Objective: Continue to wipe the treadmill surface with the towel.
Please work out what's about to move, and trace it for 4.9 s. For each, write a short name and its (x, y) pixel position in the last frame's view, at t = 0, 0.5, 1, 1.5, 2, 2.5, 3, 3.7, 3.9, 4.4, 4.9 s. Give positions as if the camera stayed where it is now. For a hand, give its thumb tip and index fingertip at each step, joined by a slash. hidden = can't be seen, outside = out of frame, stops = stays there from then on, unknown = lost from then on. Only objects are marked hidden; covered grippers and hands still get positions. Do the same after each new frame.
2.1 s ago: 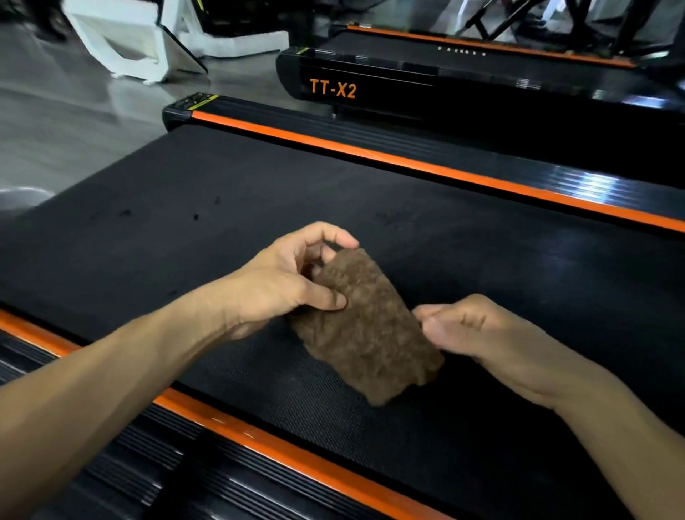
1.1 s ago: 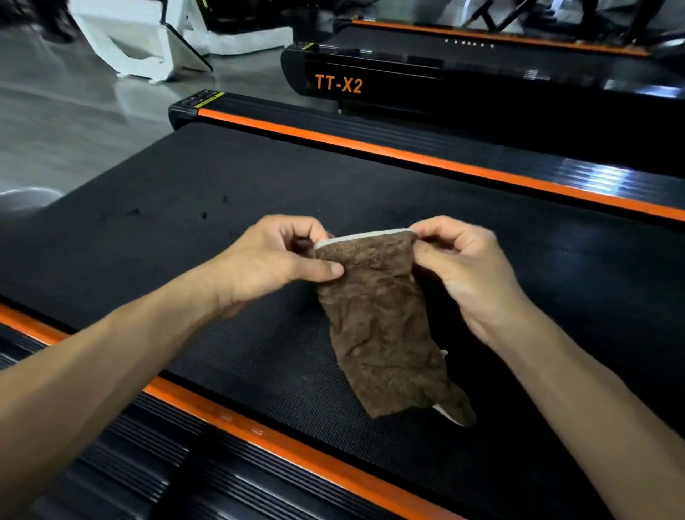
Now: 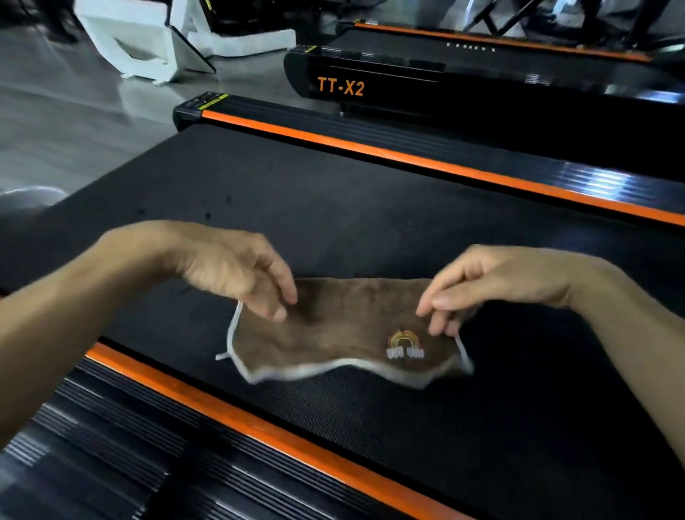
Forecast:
brown towel with white trim: (351, 325) (348, 336) (345, 319) (368, 166) (378, 348) (387, 366) (383, 291) (381, 285) (409, 253) (223, 364) (246, 299)
left hand: (284, 310)/(296, 300) (292, 296)/(293, 277) (389, 275)/(371, 265) (347, 151)/(325, 145) (343, 348)/(323, 334) (353, 342)/(364, 337) (301, 299)/(306, 292) (281, 280)/(284, 276) (274, 280)/(278, 276) (213, 288)/(220, 281) (124, 348)/(114, 361)
right hand: (426, 300)/(415, 304) (419, 305)/(424, 293) (404, 252)/(383, 246) (419, 147)/(454, 117) (388, 319)/(386, 298) (398, 328)/(384, 327) (405, 304)/(384, 277) (368, 303)/(370, 261) (412, 258)/(415, 239) (241, 359)/(230, 329) (244, 310)/(245, 287)

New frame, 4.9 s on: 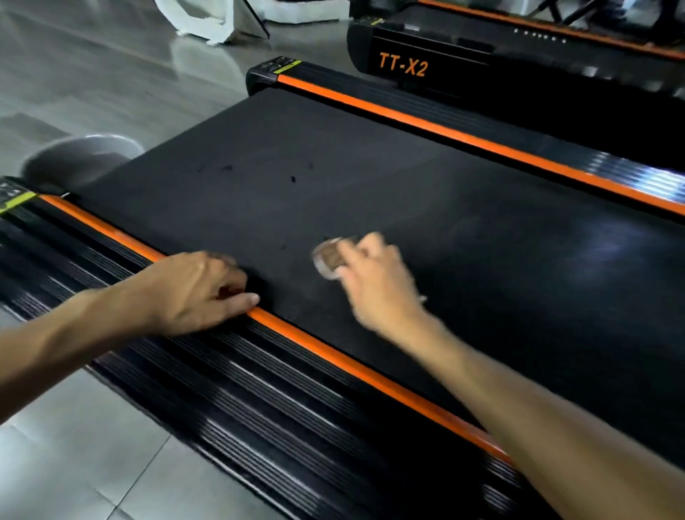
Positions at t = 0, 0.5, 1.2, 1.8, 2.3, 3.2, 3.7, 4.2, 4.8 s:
brown towel with white trim: (342, 262) (308, 280) (292, 256) (362, 196) (372, 207) (278, 207) (380, 151) (436, 147) (417, 144)
left hand: (258, 289)/(232, 302) (252, 316)/(244, 301) (249, 318)/(245, 298) (248, 314)/(238, 299) (257, 312)/(246, 292) (274, 249)/(261, 255) (267, 187)/(270, 191) (250, 193)/(255, 190) (248, 234)/(263, 219)
right hand: (341, 272)/(341, 250) (313, 285)/(309, 253) (301, 268)/(287, 240) (370, 205)/(365, 185) (361, 220)/(365, 197) (293, 212)/(281, 188) (372, 161)/(372, 147) (435, 156)/(449, 148) (418, 146)/(424, 144)

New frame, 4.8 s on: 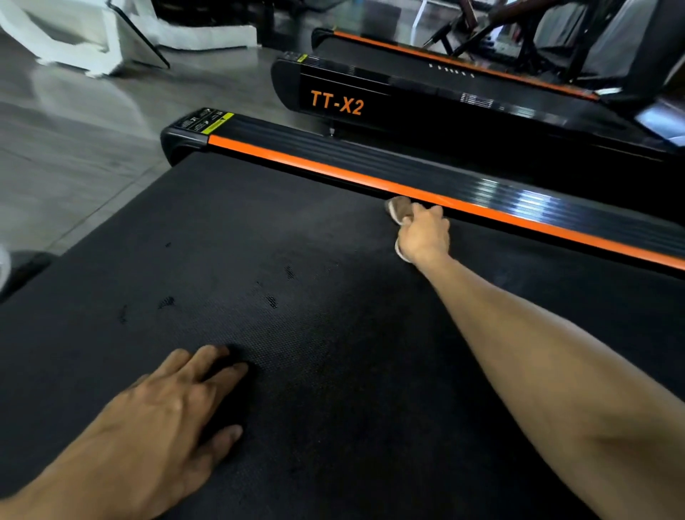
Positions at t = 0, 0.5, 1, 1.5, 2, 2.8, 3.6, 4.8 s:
brown towel with white trim: (405, 217) (295, 270) (221, 351) (242, 271) (279, 233) (91, 468) (209, 338) (180, 251)
left hand: (237, 445)/(245, 388) (176, 433)/(193, 391) (174, 391)/(163, 367) (164, 386)/(165, 366) (155, 364)/(146, 298) (115, 327)/(121, 282) (93, 364)/(105, 315) (54, 380)/(60, 353)
right hand: (408, 221)/(412, 216) (324, 261)/(313, 240) (242, 347)/(210, 323) (244, 294)/(235, 269) (283, 237)/(285, 216) (143, 459)/(96, 432) (239, 335)/(204, 310) (204, 260)/(175, 237)

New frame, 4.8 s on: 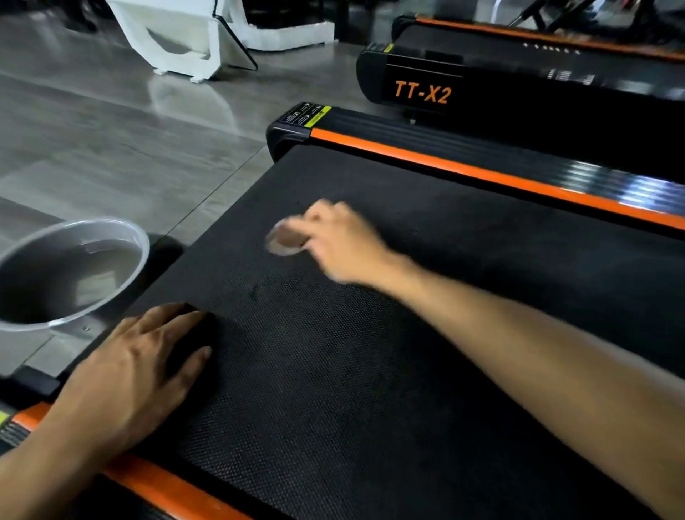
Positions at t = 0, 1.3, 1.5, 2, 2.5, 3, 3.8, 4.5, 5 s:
brown towel with white trim: (295, 238) (238, 235) (109, 365) (187, 367) (413, 243) (334, 261) (236, 351) (256, 260) (371, 178)
left hand: (214, 347)/(207, 323) (52, 322)/(66, 301) (83, 318)/(96, 297) (143, 327)/(159, 302) (172, 425)/(144, 442) (176, 460)/(137, 465) (185, 469)/(123, 466) (190, 390)/(168, 395) (211, 305)/(225, 286)
right hand: (316, 248)/(292, 225) (227, 252)/(221, 226) (142, 364)/(127, 352) (214, 371)/(182, 347) (409, 263)/(404, 236) (351, 271)/(335, 242) (254, 366)/(246, 326) (259, 283)/(250, 258) (377, 184)/(380, 177)

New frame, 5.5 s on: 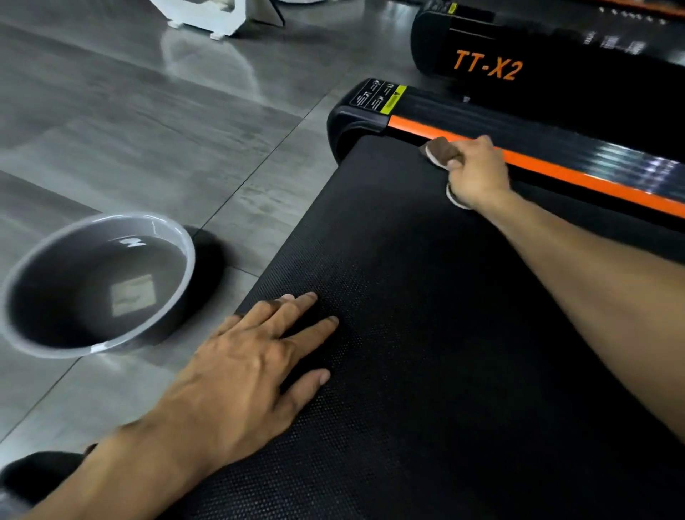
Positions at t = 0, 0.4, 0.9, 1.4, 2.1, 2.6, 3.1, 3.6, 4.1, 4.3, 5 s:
brown towel with white trim: (448, 161) (349, 252) (294, 269) (330, 201) (288, 226) (244, 307) (179, 404) (170, 402) (214, 355) (219, 338) (247, 274)
left hand: (325, 373)/(331, 325) (325, 379)/(339, 321) (320, 377)/(342, 309) (307, 381)/(323, 333) (303, 387)/(322, 336) (173, 324)/(207, 304) (90, 315)/(135, 287) (108, 314)/(125, 294) (103, 319)/(115, 303) (119, 335)/(136, 312) (53, 340)/(64, 326)
right hand: (448, 165)/(442, 157) (389, 237)/(369, 218) (315, 274)/(290, 247) (344, 204)/(328, 183) (295, 216)/(274, 214) (254, 276)/(229, 276) (183, 401)/(144, 420) (120, 452)/(161, 418) (161, 397)/(169, 369) (176, 379)/(188, 339) (206, 306)/(229, 297)

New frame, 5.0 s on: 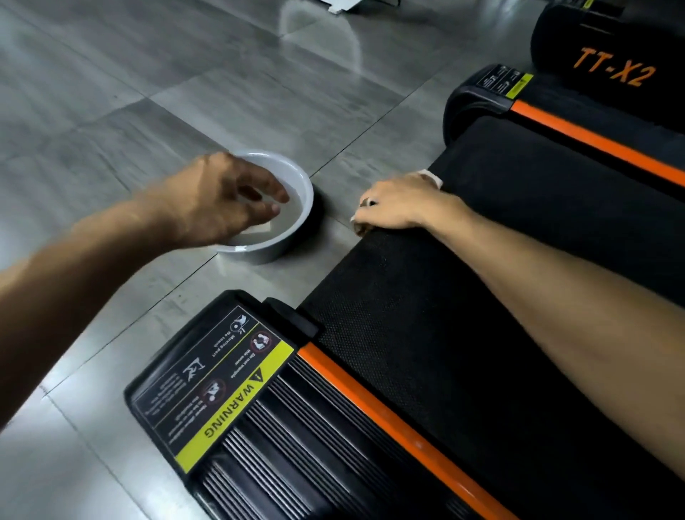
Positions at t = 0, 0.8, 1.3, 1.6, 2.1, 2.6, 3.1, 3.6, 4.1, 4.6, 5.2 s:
brown towel with white trim: (377, 210) (394, 353) (487, 194) (633, 205) (539, 172) (530, 142) (518, 133) outside (426, 164) (380, 201) (371, 219)
left hand: (283, 210)/(297, 200) (365, 247)/(376, 239) (494, 305)/(496, 257) (503, 309)/(515, 262) (516, 318)/(531, 264) (496, 316)/(486, 283) (508, 308)/(519, 269) (515, 309)/(529, 258) (460, 267)/(466, 257) (367, 214)/(370, 213) (311, 270)/(267, 305)
right hand: (343, 227)/(354, 228) (389, 381)/(376, 347) (474, 202)/(469, 187) (652, 213)/(644, 201) (540, 183)/(531, 168) (541, 149)/(530, 136) (513, 140)/(504, 131) (657, 194)/(646, 185) (418, 169)/(402, 170) (367, 201)/(355, 202) (359, 215)/(346, 211)

